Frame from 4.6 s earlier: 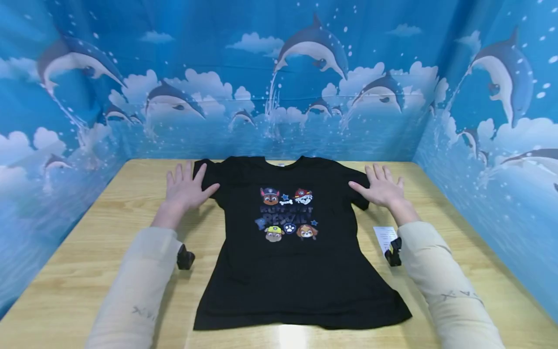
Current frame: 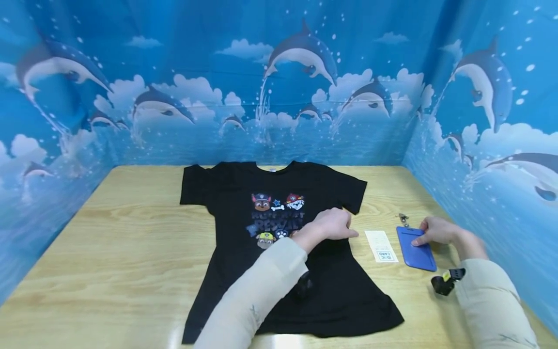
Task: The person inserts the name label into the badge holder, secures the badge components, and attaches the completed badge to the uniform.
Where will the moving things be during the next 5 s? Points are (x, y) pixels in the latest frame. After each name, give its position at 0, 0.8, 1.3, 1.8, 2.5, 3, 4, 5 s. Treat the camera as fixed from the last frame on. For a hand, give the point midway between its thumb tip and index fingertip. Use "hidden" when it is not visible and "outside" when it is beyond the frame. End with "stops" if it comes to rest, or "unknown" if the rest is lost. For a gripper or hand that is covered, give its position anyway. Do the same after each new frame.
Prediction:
blue badge holder: (416, 248) (415, 245) (417, 246) (418, 243) (402, 233) (396, 230) (372, 220) (333, 207)
left hand: (351, 234) (364, 231) (373, 231) (380, 229) (382, 214) (376, 213) (355, 202) (321, 188)
right hand: (417, 240) (409, 232) (413, 229) (416, 220) (404, 209) (397, 207) (376, 198) (338, 185)

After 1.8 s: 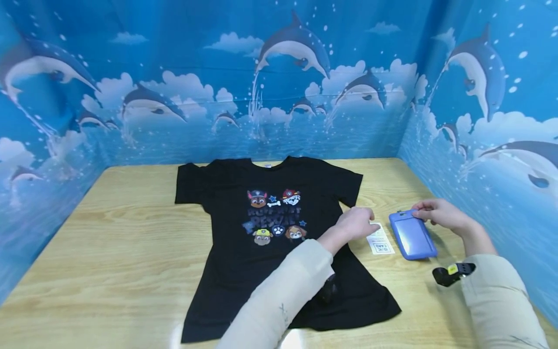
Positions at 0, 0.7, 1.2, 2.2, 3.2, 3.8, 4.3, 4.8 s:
blue badge holder: (413, 235) (398, 226) (392, 223) (368, 214) (328, 202) (304, 199) (285, 195) (270, 196)
metal badge clip: (400, 210) hidden hidden hidden hidden hidden (285, 173) (268, 170)
left hand: (377, 222) (377, 208) (372, 207) (351, 196) (316, 183) (292, 180) (273, 177) (258, 176)
right hand: (412, 212) (399, 201) (393, 200) (371, 191) (333, 180) (310, 177) (291, 174) (276, 174)

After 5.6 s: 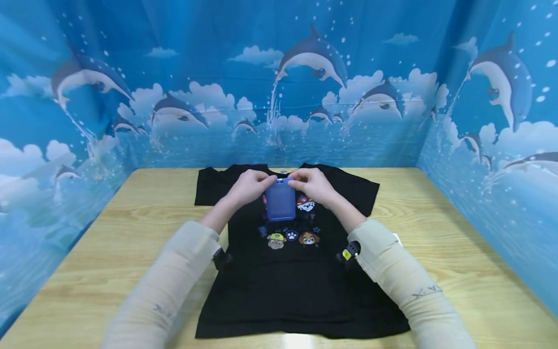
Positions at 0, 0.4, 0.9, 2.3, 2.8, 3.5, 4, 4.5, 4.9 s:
metal badge clip: (282, 175) (284, 175) (285, 174) (287, 170) (290, 170) (289, 171) (290, 172) stops

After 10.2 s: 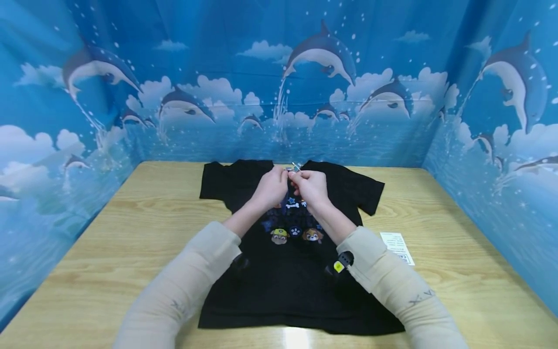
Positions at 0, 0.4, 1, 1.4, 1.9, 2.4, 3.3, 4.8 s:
metal badge clip: (295, 168) (295, 168) (295, 170) (297, 170) (298, 168) (300, 170) (304, 169) (307, 171)
left hand: (287, 174) (286, 172) (283, 177) (284, 176) (283, 176) (286, 177) (283, 185) (292, 185)

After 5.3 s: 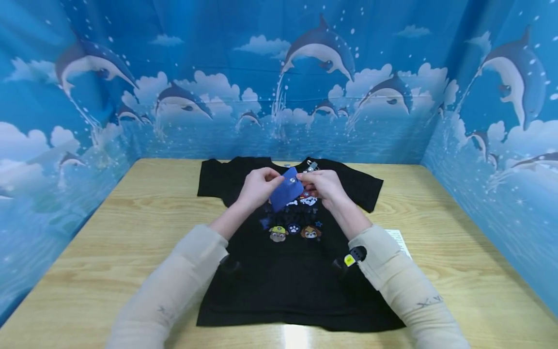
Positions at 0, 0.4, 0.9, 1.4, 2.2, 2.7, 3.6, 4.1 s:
metal badge clip: (311, 167) (316, 166) (318, 166) (321, 168) (319, 170) (321, 170) (344, 185) (357, 206)
left hand: (281, 178) (262, 185) (267, 189) (265, 183) (260, 181) (265, 178) (260, 181) (262, 182)
right hand: (297, 177) (302, 174) (304, 174) (307, 175) (307, 179) (312, 179) (342, 195) (358, 216)

